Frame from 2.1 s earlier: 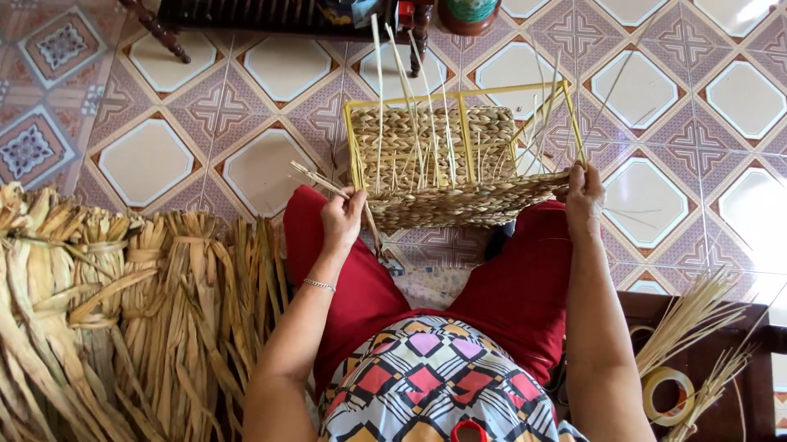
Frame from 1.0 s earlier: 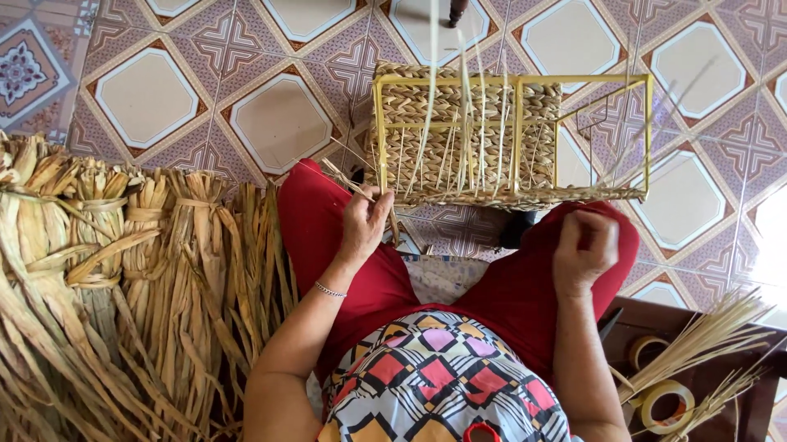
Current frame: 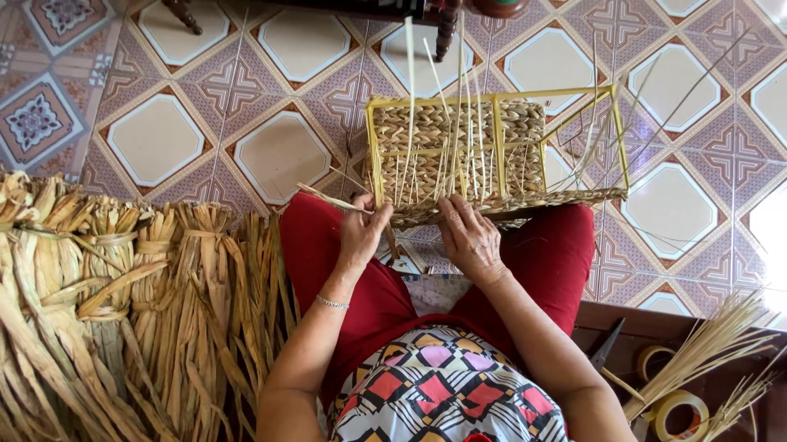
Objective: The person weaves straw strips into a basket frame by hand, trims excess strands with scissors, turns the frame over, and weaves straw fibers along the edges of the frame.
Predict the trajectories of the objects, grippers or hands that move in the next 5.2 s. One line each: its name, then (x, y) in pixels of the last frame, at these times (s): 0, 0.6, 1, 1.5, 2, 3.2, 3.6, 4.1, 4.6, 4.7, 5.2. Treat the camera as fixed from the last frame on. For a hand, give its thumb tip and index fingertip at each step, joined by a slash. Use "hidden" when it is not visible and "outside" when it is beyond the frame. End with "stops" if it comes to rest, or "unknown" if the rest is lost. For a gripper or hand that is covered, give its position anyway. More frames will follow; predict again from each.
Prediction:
yellow wire basket frame with woven straw panel: (494, 166) (496, 162) (501, 160) (487, 169) (504, 128) (487, 125) stops
left hand: (388, 206)/(383, 201) (402, 191)/(384, 185) (398, 220)/(377, 189) (372, 228)/(371, 224) (376, 152)/(371, 147) (379, 128)/(371, 124) (386, 157)/(368, 141) (384, 162)/(377, 143) (386, 162)/(375, 142) (391, 162)/(378, 142) (391, 154)/(380, 140)
right hand: (443, 223)/(443, 197) (442, 216)/(444, 187) (541, 223)/(545, 212) (556, 210)/(562, 202) (623, 174)/(637, 161) (607, 129)/(618, 122) (400, 207)/(396, 196) (393, 194)/(399, 206) (404, 198)/(410, 213) (413, 185)/(419, 191) (416, 182)/(420, 195)

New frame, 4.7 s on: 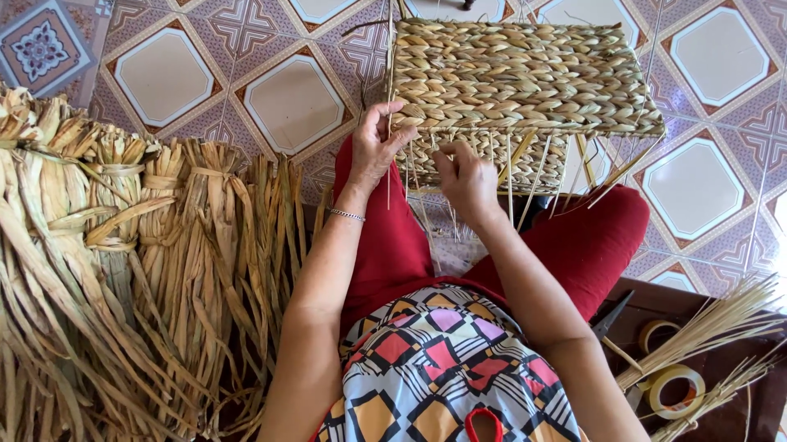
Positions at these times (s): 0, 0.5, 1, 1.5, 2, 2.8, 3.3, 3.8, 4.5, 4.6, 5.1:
yellow wire basket frame with woven straw panel: (521, 93) (524, 92) (519, 95) (525, 90) (526, 95) (524, 104) (521, 106) stops
left hand: (414, 128)/(401, 105) (415, 119)/(404, 103) (412, 123)/(402, 107) (424, 121)/(404, 102) (420, 121)/(401, 103) (419, 123)/(398, 104) (415, 126)/(394, 108) (408, 119)/(386, 103) stops
right hand: (436, 156)/(442, 162) (439, 153)/(442, 167) (435, 170)/(440, 184) (449, 159)/(456, 170) (448, 175)/(454, 188) (467, 181)/(470, 197) (461, 193)/(466, 206) (485, 209)/(482, 213) (611, 184)/(613, 177) (616, 179)/(619, 177) (620, 184)/(623, 179)

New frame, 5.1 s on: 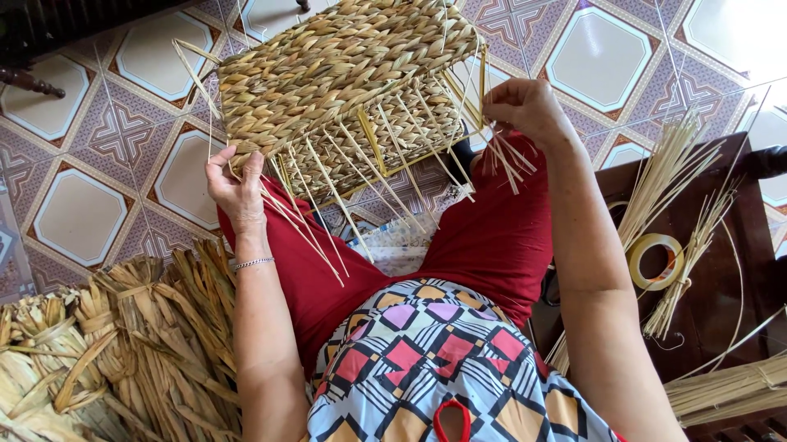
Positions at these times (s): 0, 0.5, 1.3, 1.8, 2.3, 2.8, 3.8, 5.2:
yellow wire basket frame with woven straw panel: (352, 92) (350, 84) (369, 94) (376, 98) outside (373, 60) (378, 111) (366, 114)
left hand: (256, 154)/(232, 149) (254, 155)/(237, 150) (254, 149)/(262, 156) (255, 140)/(258, 147) (130, 85)/(112, 60) (272, 162)/(276, 155) (289, 183)/(299, 191) (240, 203)/(259, 212)
right hand: (486, 109)/(487, 103) (507, 76)/(510, 66) (475, 31)/(486, 18) (486, 31)/(496, 20) outside (544, 48)/(510, 55) (490, 90)/(497, 69) (488, 89)/(525, 50)

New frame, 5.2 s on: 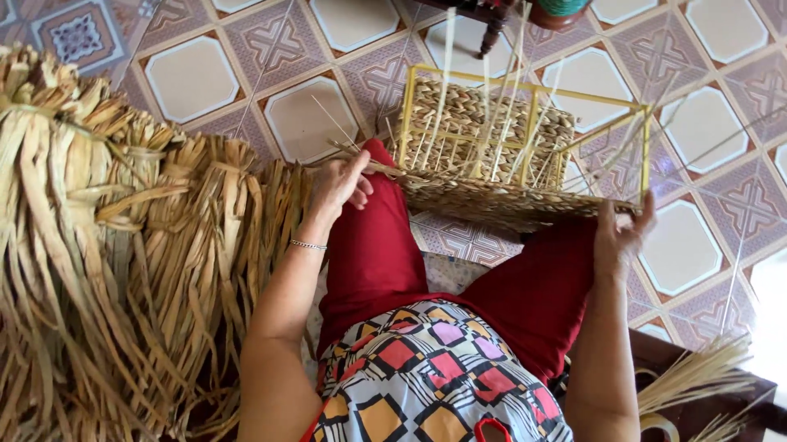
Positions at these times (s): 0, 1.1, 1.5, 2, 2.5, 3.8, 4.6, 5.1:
yellow wire basket frame with woven straw panel: (523, 160) (462, 159) (473, 153) (473, 153) (481, 148) (495, 148) (479, 144) (484, 148)
long flat straw strip: hidden (233, 252) (268, 253) (419, 235) (449, 229) (430, 214) (377, 166) (371, 162)
left hand: (367, 156)/(370, 173) (248, 233)/(237, 231) (267, 225)/(266, 227) (352, 210)/(353, 198) (383, 188)/(393, 178) (392, 140)/(380, 130) (252, 152)/(211, 132) (262, 149)/(204, 117)
right hand: (606, 203)/(653, 194) (444, 221)/(440, 215) (403, 239)/(398, 231) (398, 209)/(396, 198) (432, 185)/(429, 178) (412, 173)/(408, 150) (393, 192)/(392, 152) (396, 176)/(396, 172)

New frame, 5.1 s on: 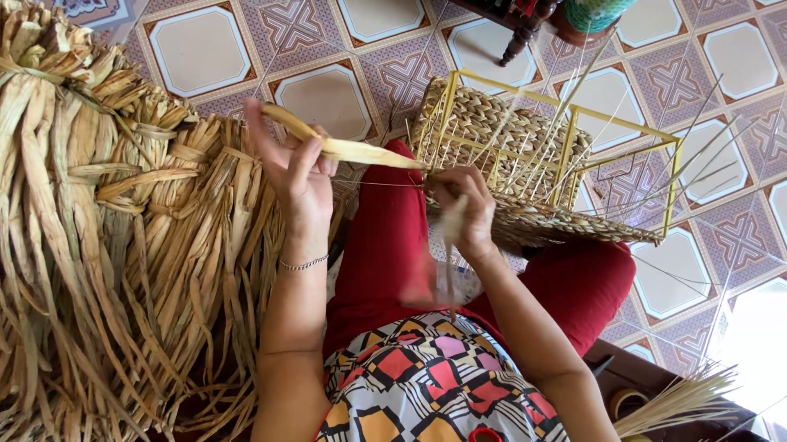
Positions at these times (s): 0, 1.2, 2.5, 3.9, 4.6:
yellow wire basket frame with woven straw panel: (551, 174) (570, 177) (576, 180) (582, 180) (585, 184)
long flat straw strip: (418, 166) (444, 185) (478, 183) (478, 218) (472, 175)
left hand: (315, 140)/(253, 94) (439, 179)/(443, 178) (456, 194)/(450, 191) (459, 196)/(473, 193) (466, 192)/(459, 187)
right hand: (435, 182)/(437, 178) (468, 201)/(473, 198) (471, 185)/(473, 176) (488, 235)/(474, 234) (479, 211)/(481, 207)

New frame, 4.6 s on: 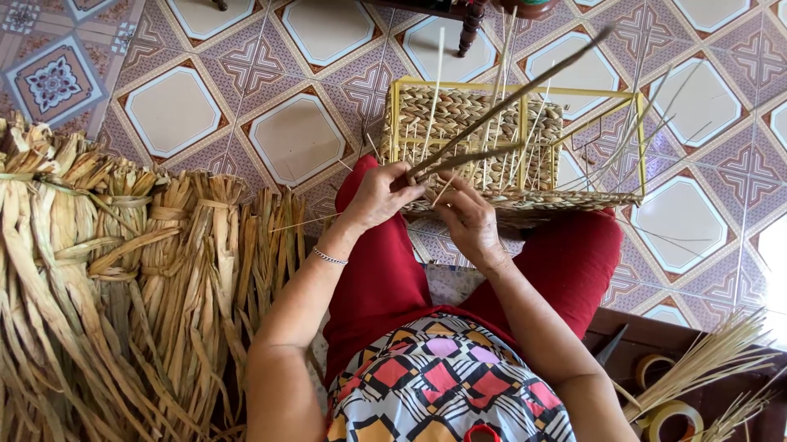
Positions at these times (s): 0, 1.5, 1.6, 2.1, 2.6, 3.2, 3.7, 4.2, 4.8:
long flat straw strip: (424, 172) (445, 204) (448, 206) (459, 187) (447, 184) (451, 187) (485, 192) (487, 192) (492, 187)
left hand: (422, 189)/(415, 186) (437, 177)/(428, 176) (436, 177)/(429, 176) (437, 174)/(431, 172) (417, 192)/(409, 177) (425, 190)/(424, 184) (445, 196)/(460, 175) (459, 198)/(449, 183) (443, 198)/(433, 202)
right hand: (440, 204)/(441, 200) (452, 204)/(459, 202) (451, 205)/(459, 198) (463, 181)/(472, 181) (463, 179)/(475, 184) (462, 180)/(474, 183) (484, 191)/(487, 187) (477, 180)/(495, 191) (476, 191)/(497, 188)

